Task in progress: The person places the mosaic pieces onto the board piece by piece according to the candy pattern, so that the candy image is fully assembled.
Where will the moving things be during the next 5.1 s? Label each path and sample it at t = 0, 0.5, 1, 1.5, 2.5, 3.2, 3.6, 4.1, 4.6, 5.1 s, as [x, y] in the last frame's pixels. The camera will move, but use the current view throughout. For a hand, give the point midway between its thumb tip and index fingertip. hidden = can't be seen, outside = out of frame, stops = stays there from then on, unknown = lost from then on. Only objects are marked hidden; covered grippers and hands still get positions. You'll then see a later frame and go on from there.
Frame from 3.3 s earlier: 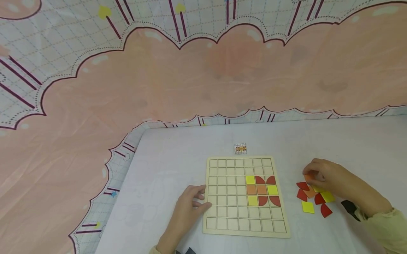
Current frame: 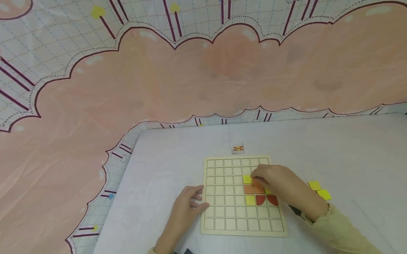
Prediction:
orange square tile: [257, 183] [246, 186] [241, 188] stops
right hand: [249, 182] [239, 186] [234, 187] [234, 188] [233, 189] [244, 186] [255, 183] [266, 181] [281, 182] [292, 184]

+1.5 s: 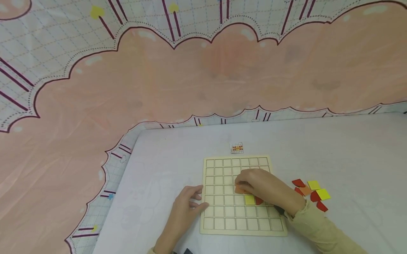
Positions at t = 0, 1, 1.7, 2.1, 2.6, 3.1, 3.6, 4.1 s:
right hand: [234, 188] [232, 189] [244, 186] [254, 183] [266, 181] [280, 181] [291, 183] [298, 185]

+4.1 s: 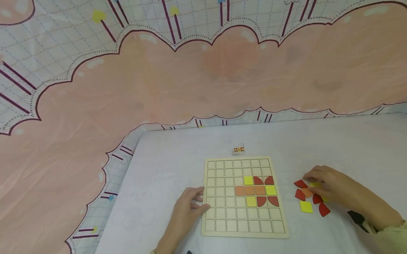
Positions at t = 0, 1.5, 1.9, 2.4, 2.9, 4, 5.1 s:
yellow square tile: [315, 185] [319, 183] [320, 182] [308, 177] [293, 176] [269, 177] [249, 179]
right hand: [300, 188] [311, 189] [310, 187] [299, 183] [287, 181] [262, 177] [244, 179]

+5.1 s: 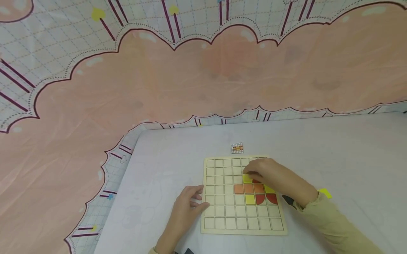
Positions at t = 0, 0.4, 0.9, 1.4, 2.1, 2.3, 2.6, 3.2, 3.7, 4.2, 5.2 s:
yellow square tile: [248, 177] [243, 179] [239, 179] stops
right hand: [243, 177] [238, 178] [233, 179] [231, 180] [231, 179] [231, 179] [231, 179] [241, 178] [256, 179] [272, 180] [303, 190]

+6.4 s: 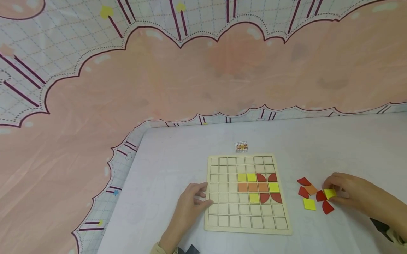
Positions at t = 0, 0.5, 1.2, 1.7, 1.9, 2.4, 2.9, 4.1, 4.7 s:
yellow square tile: [330, 193] [331, 192] [326, 188] [314, 187] [309, 187] [296, 187] [282, 187] [257, 191] [248, 193]
right hand: [324, 197] [324, 194] [321, 190] [309, 189] [304, 188] [290, 189] [276, 186] [251, 189] [242, 192]

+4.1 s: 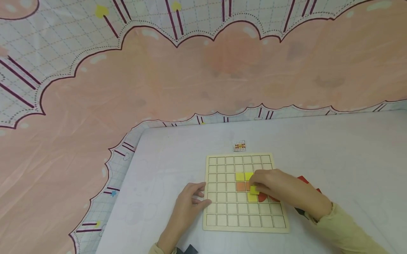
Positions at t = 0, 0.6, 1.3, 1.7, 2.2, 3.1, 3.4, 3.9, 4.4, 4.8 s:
yellow square tile: [254, 190] [246, 192] [243, 194] stops
right hand: [249, 189] [240, 191] [236, 193] [238, 195] [239, 199] [237, 200] [237, 198] [251, 192] [264, 188] [274, 190]

